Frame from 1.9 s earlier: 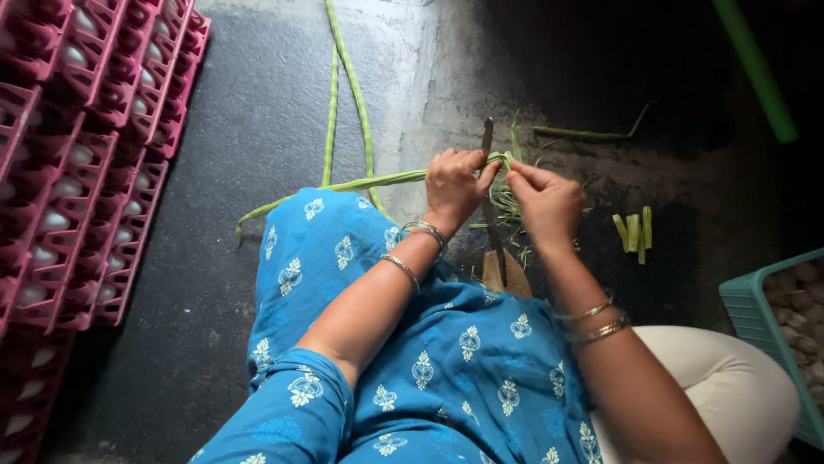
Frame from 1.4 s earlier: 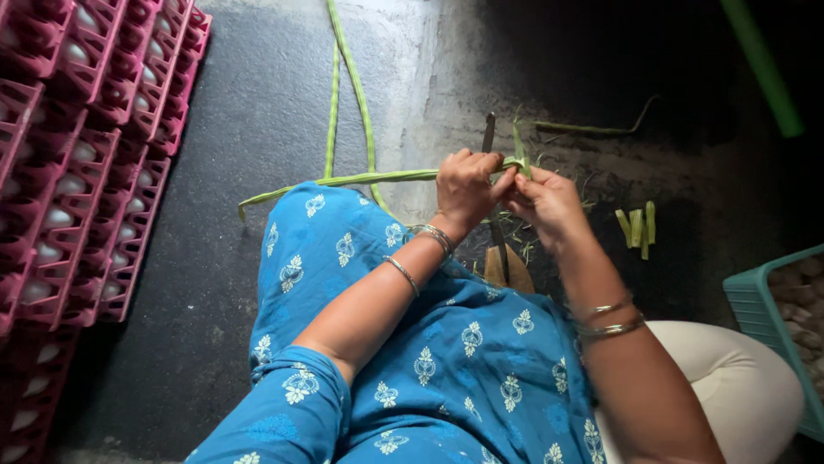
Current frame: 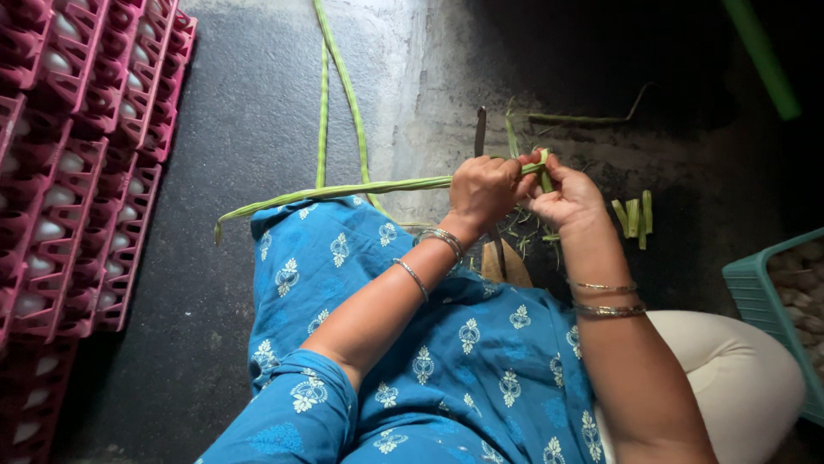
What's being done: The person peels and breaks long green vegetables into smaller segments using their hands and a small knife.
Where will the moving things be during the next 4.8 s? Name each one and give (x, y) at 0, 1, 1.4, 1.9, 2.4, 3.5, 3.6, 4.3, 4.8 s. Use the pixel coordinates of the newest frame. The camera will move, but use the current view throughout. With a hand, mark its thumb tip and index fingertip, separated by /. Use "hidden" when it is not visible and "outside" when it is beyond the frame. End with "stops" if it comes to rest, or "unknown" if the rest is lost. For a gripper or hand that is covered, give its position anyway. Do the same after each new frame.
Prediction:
long green drumstick pod: (384, 187) (421, 195) (408, 208) stops
short green drumstick segment: (546, 173) (640, 133) (570, 155) (514, 180) (517, 186) (526, 198) (529, 201) (531, 230) (522, 195)
left hand: (532, 177)/(511, 183) (535, 221)/(512, 219) (536, 194)/(546, 193) (500, 178)/(522, 166) (510, 184)/(519, 174) (523, 198)/(530, 188) (528, 200)/(536, 190) (527, 226)/(540, 218) (512, 193)/(525, 184)
right hand: (552, 154)/(540, 150) (655, 117)/(645, 108) (588, 145)/(582, 130) (541, 204)/(543, 182) (543, 210)/(545, 198) (540, 219)/(551, 217) (540, 221)/(552, 219) (676, 158)/(671, 163) (562, 207)/(559, 197)

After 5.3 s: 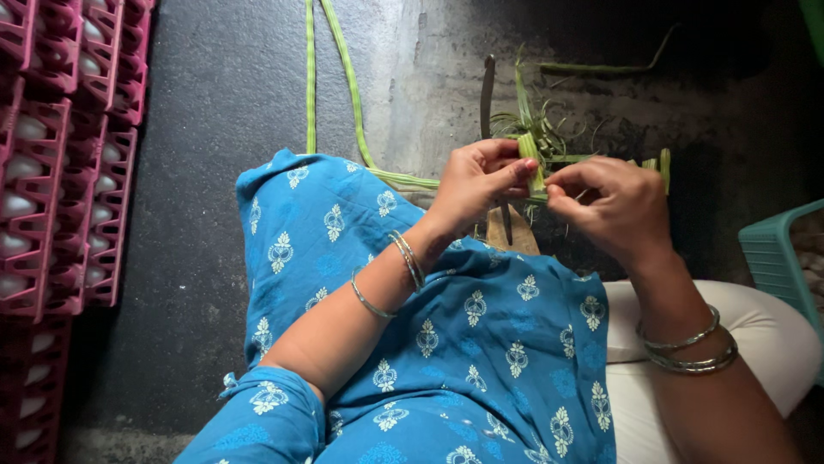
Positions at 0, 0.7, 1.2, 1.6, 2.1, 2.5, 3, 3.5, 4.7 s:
short green drumstick segment: (532, 165) (533, 170) (520, 156) (523, 163) (526, 164) (525, 162) (537, 175) (540, 183) (528, 166)
left hand: (526, 164)/(531, 150) (533, 175)/(545, 152) (520, 161)/(524, 148) (525, 167)/(530, 155) (524, 166)/(528, 151) (525, 167)/(525, 152) (536, 180)/(541, 166) (538, 187)/(549, 172) (527, 169)/(526, 155)
right hand: (553, 187)/(556, 182) (650, 131)/(652, 134) (545, 184)/(545, 173) (545, 188)/(552, 181) (547, 193)/(548, 182) (545, 190)/(548, 182) (575, 166)/(584, 168) (615, 140)/(623, 145) (551, 192)/(553, 185)

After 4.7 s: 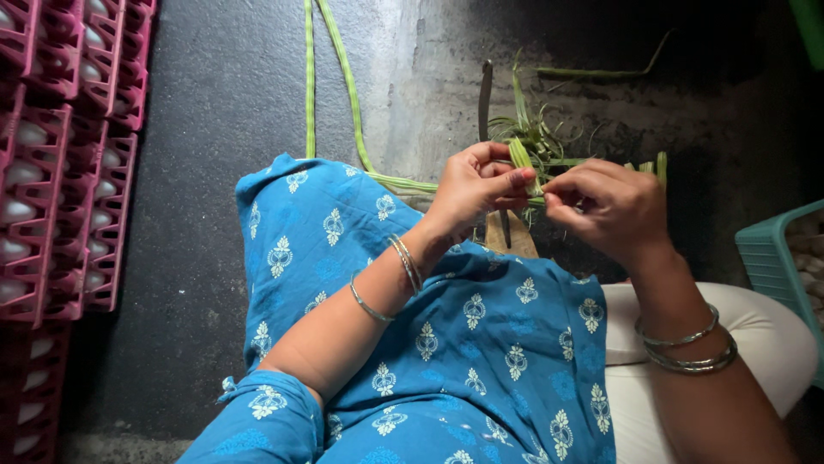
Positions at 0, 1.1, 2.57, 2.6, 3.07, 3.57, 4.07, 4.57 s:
short green drumstick segment: (525, 168) (528, 167) (518, 166) (504, 148) (501, 137) (498, 125) (495, 111) (516, 149)
left hand: (524, 170)/(523, 157) (527, 171)/(526, 151) (507, 153)/(516, 142) (499, 138)/(507, 129) (77, 151)/(106, 107) (84, 127)/(105, 68) (472, 125)/(493, 104) (507, 154)/(514, 148)
right hand: (548, 193)/(550, 186) (545, 188)/(550, 180) (638, 130)/(687, 111) (646, 125)/(695, 106) (654, 122)/(693, 98) (635, 121)/(669, 99) (588, 133)/(601, 121) (541, 174)/(554, 148)

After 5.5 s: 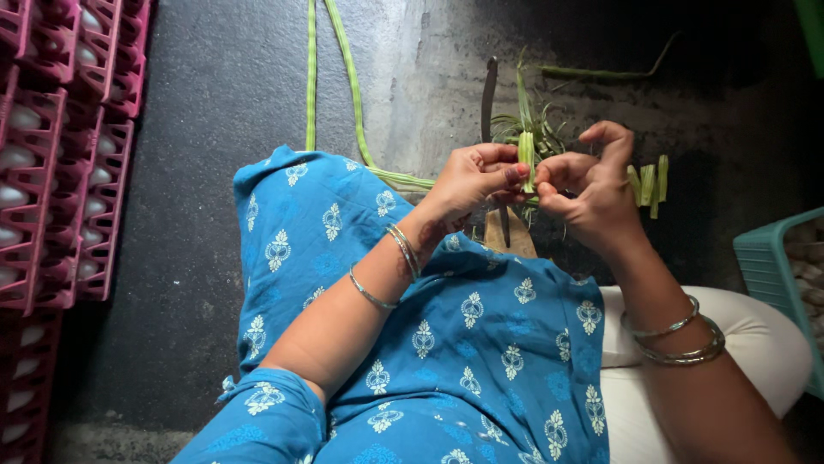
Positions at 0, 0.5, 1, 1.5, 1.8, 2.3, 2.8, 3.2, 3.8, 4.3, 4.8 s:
short green drumstick segment: (527, 162) (532, 167) (534, 179) (533, 181) (534, 181) (533, 172) (523, 157) (522, 159) (530, 163) (532, 166) (531, 178)
left hand: (519, 167)/(526, 157) (526, 173)/(536, 161) (528, 184)/(535, 173) (529, 186)/(532, 177) (532, 187)/(532, 178) (526, 177)/(537, 167) (516, 162)/(524, 154) (519, 165)/(521, 157) (523, 169)/(534, 156) (526, 172)/(537, 162) (525, 183)/(543, 168)
right hand: (540, 185)/(582, 141) (561, 176)/(610, 128) (640, 137)/(693, 104) (561, 172)/(566, 160) (550, 178)/(555, 172) (590, 147)/(592, 135) (549, 183)/(551, 175) (542, 181)/(550, 177) (549, 180)/(553, 178) (552, 177)/(560, 175) (625, 141)/(626, 149)

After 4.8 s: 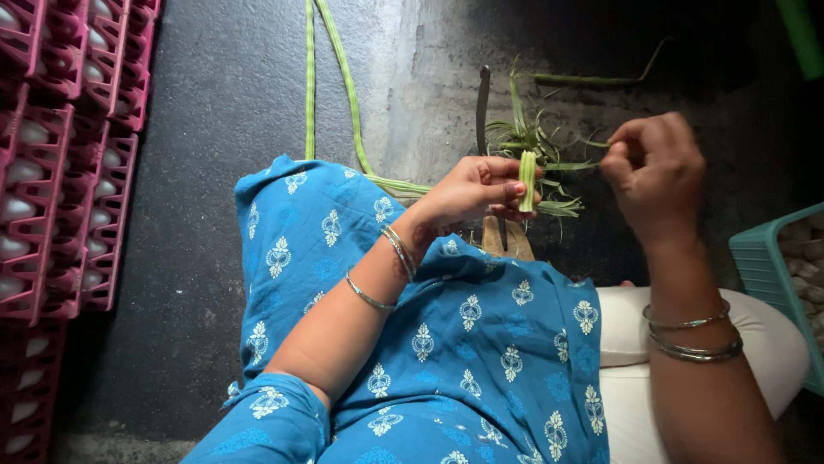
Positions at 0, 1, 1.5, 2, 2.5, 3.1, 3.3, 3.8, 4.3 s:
short green drumstick segment: (527, 182) (512, 163) (510, 163) (512, 168) (511, 162) (517, 164) (520, 166) (533, 186) (525, 174)
left hand: (521, 187)/(538, 171) (513, 166)/(524, 159) (512, 167)/(517, 164) (512, 170)/(520, 169) (512, 166)/(519, 164) (518, 171)/(527, 166) (522, 172)/(534, 165) (531, 191)/(547, 190) (518, 175)/(531, 161)
right hand: (618, 144)/(620, 152) (539, 184)/(560, 163) (534, 180)/(577, 151) (531, 180)/(571, 158) (537, 181)/(579, 147) (535, 186)/(576, 154) (533, 187)/(575, 153) (588, 159)/(632, 131) (606, 140)/(609, 140)

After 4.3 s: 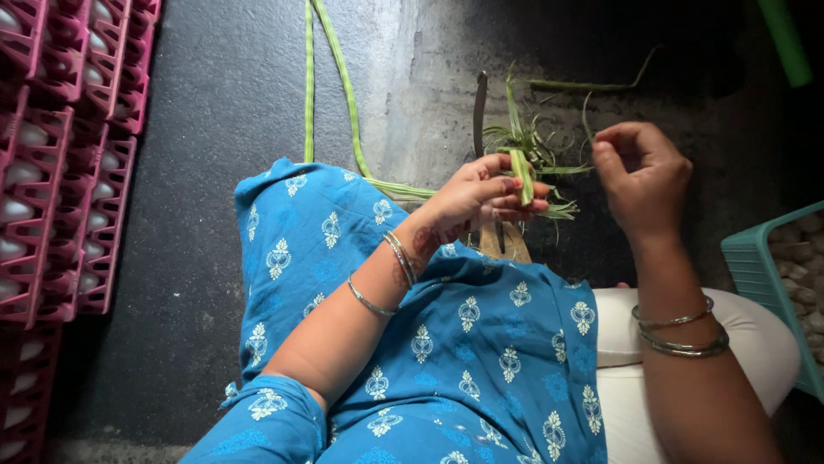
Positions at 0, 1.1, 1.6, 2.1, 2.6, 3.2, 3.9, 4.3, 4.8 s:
short green drumstick segment: (523, 178) (511, 171) (514, 171) (513, 168) (523, 174) (535, 190) (528, 180) (528, 179) (538, 194)
left hand: (516, 179)/(529, 166) (510, 170)/(507, 165) (512, 173)/(515, 167) (510, 170)/(513, 168) (520, 175)/(529, 173) (526, 193)/(537, 186) (520, 185)/(531, 178) (521, 185)/(531, 177) (526, 198)/(543, 188)
right hand: (603, 145)/(606, 145) (533, 187)/(559, 171) (533, 185)/(558, 166) (534, 189)/(534, 180) (538, 179)/(550, 181) (581, 153)/(594, 161) (563, 179)/(572, 158) (543, 194)/(550, 184) (585, 159)/(592, 155)

